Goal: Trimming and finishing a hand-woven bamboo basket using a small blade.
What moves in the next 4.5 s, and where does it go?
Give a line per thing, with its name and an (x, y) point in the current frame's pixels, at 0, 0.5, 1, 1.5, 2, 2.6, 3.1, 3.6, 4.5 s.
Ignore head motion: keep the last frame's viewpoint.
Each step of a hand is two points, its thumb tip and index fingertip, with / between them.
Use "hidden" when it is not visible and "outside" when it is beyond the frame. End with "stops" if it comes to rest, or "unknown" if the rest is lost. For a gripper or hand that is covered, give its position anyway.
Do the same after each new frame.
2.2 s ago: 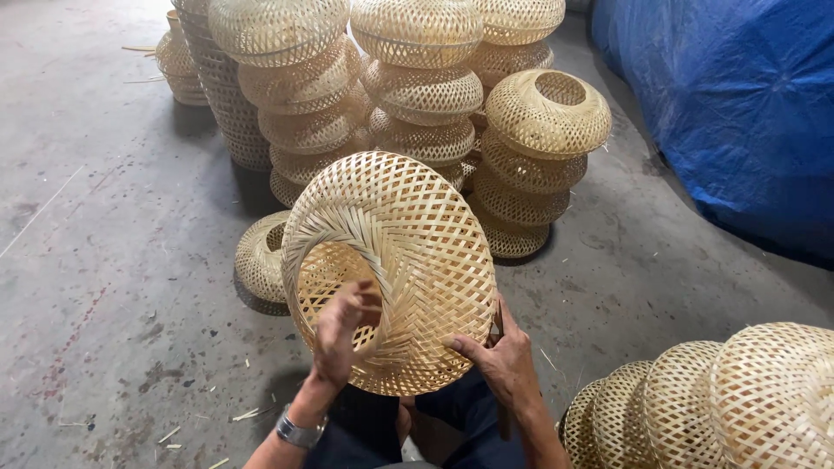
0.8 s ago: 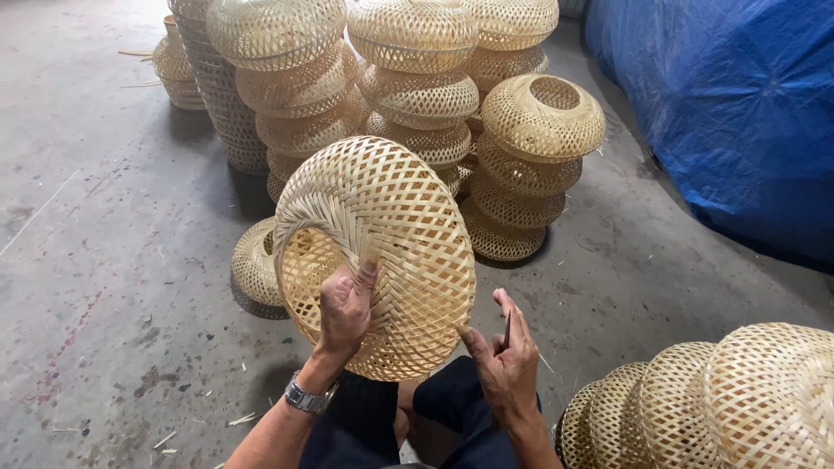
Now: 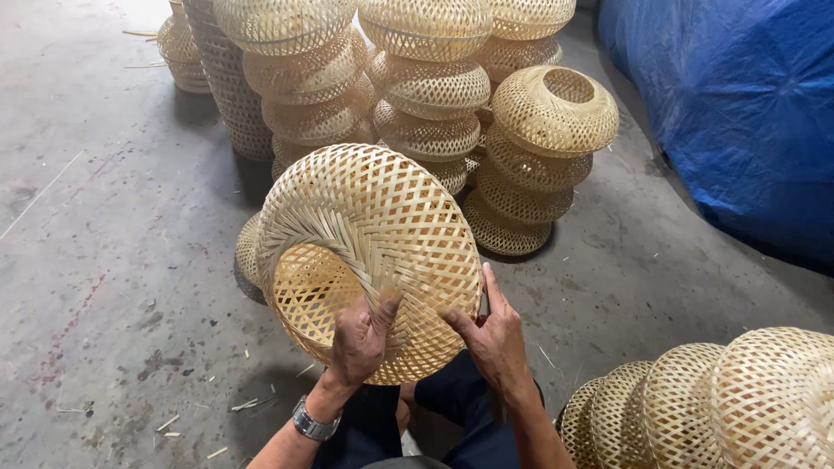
round woven bamboo basket: (370, 263) (375, 270) (388, 273) (335, 276) (314, 292) (338, 287) (342, 292) (363, 267) (372, 262)
small knife with wooden handle: (491, 358) (496, 369) (493, 387) (489, 399) (440, 312) (502, 371) (525, 329) (495, 426) (494, 368)
left hand: (393, 298)/(400, 295) (383, 312)/(389, 320) (373, 244)/(375, 268) (384, 247)/(380, 289) (384, 262)/(399, 262) (391, 258)/(405, 276) (388, 254)/(376, 285) (382, 245)/(373, 277) (412, 307)/(416, 315)
right hand: (446, 308)/(488, 264) (443, 326)/(478, 280) (450, 343)/(482, 305) (480, 327)/(470, 320) (434, 316)/(446, 272) (444, 327)/(444, 287) (518, 308)/(525, 282) (514, 354)/(499, 356) (449, 315)/(464, 286)

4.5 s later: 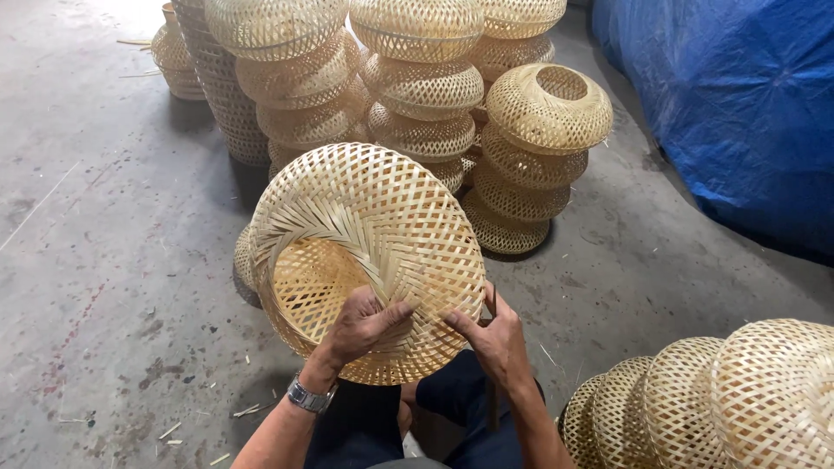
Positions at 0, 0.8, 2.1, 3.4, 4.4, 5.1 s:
round woven bamboo basket: (367, 263) (395, 272) (392, 271) (403, 239) (380, 264) (367, 264)
small knife with wooden handle: (491, 365) (520, 336) (505, 329) (488, 399) (489, 366) (494, 360)
left hand: (408, 307)/(413, 315) (398, 260)/(396, 240) (414, 287)/(412, 255) (399, 246)/(401, 223) (418, 331)/(405, 310) (396, 263)/(398, 277)
right hand: (445, 313)/(460, 284) (476, 333)/(499, 283) (482, 316)/(487, 294) (472, 345)/(466, 328) (443, 315)/(475, 276) (493, 321)/(506, 291)

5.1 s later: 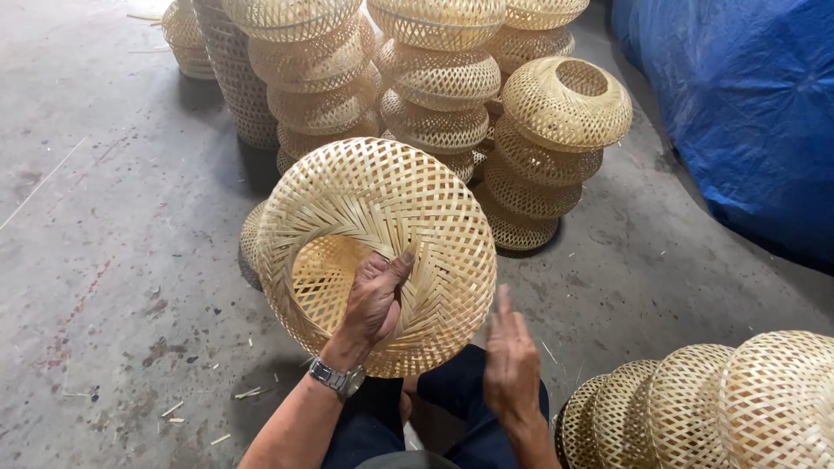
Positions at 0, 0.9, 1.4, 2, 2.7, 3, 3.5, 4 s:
round woven bamboo basket: (375, 255) (359, 258) (367, 263) (382, 273) (396, 250) (406, 248) (398, 247) (388, 246)
small knife with wooden handle: (499, 358) (515, 363) (515, 401) (501, 384) (511, 391) (501, 389) (489, 398) (490, 396)
left hand: (405, 256)/(407, 270) (381, 252)/(392, 256) (396, 262)/(390, 238) (415, 289)/(413, 264) (400, 265)/(393, 241) (408, 271)/(404, 246) (422, 272)/(414, 246) (421, 307)/(411, 277)
right hand: (501, 320)/(514, 290) (508, 298)/(511, 272) (527, 339)/(512, 335) (448, 321)/(492, 286) (468, 342)/(517, 304) (446, 336)/(502, 287) (465, 346)/(492, 317) (482, 364)/(476, 355)

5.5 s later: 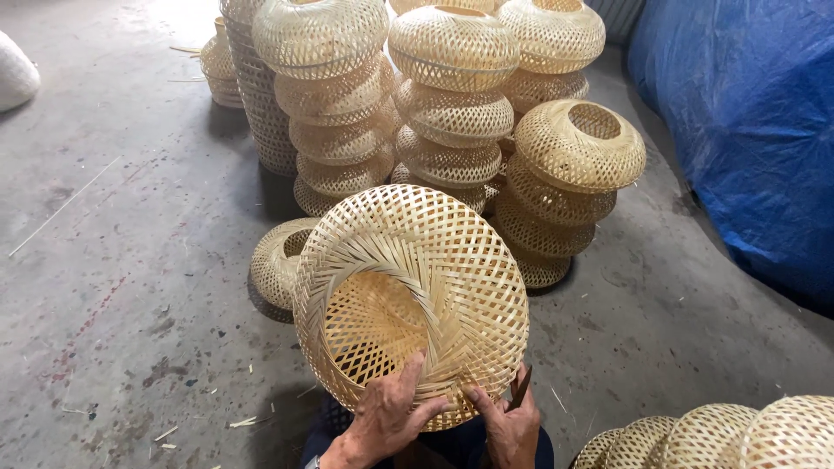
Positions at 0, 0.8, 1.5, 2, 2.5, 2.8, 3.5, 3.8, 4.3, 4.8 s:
round woven bamboo basket: (410, 306) (410, 304) (469, 325) (469, 347) (488, 370) (491, 375) (472, 361) (440, 344) (417, 316) (394, 302)
small knife with wooden handle: (517, 397) (516, 390) (554, 435) (582, 468) outside outside outside (548, 458) (497, 396) (480, 371)
left hand: (446, 404)/(426, 351) (435, 393)/(425, 340) (378, 329)/(378, 270) (337, 344)/(373, 325) (375, 357)/(397, 330) (383, 364)/(391, 328) (494, 459)/(468, 336) (460, 420)/(424, 312) (444, 411)/(390, 321) (439, 404)/(373, 330)
right hand: (471, 385)/(500, 354) (484, 383)/(512, 357) (536, 392)/(509, 386) (564, 430)/(597, 408) (572, 456)/(610, 442) (573, 467)/(623, 452) (546, 450)/(612, 429) (569, 433)/(581, 393) (485, 395)/(520, 346) (468, 374)/(496, 326)

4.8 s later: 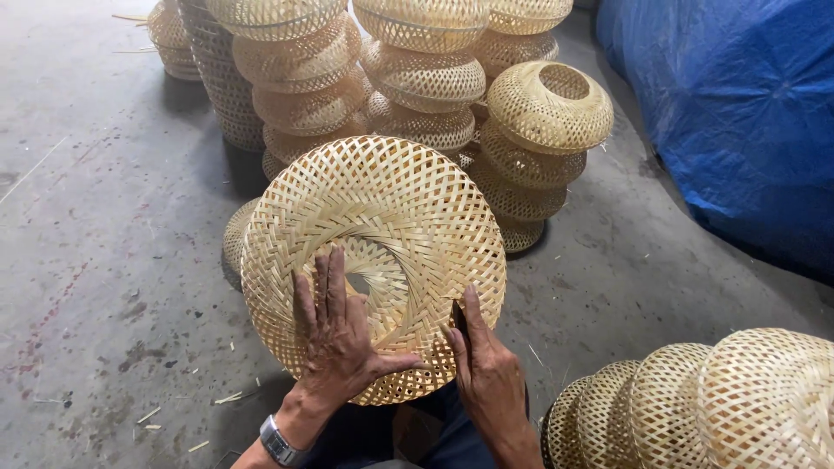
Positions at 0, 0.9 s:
round woven bamboo basket: (374, 268) (394, 285)
small knife with wooden handle: (461, 328) (483, 333)
left hand: (423, 363)/(354, 298) (436, 367)/(371, 301)
right hand: (450, 333)/(475, 285) (471, 332)/(488, 290)

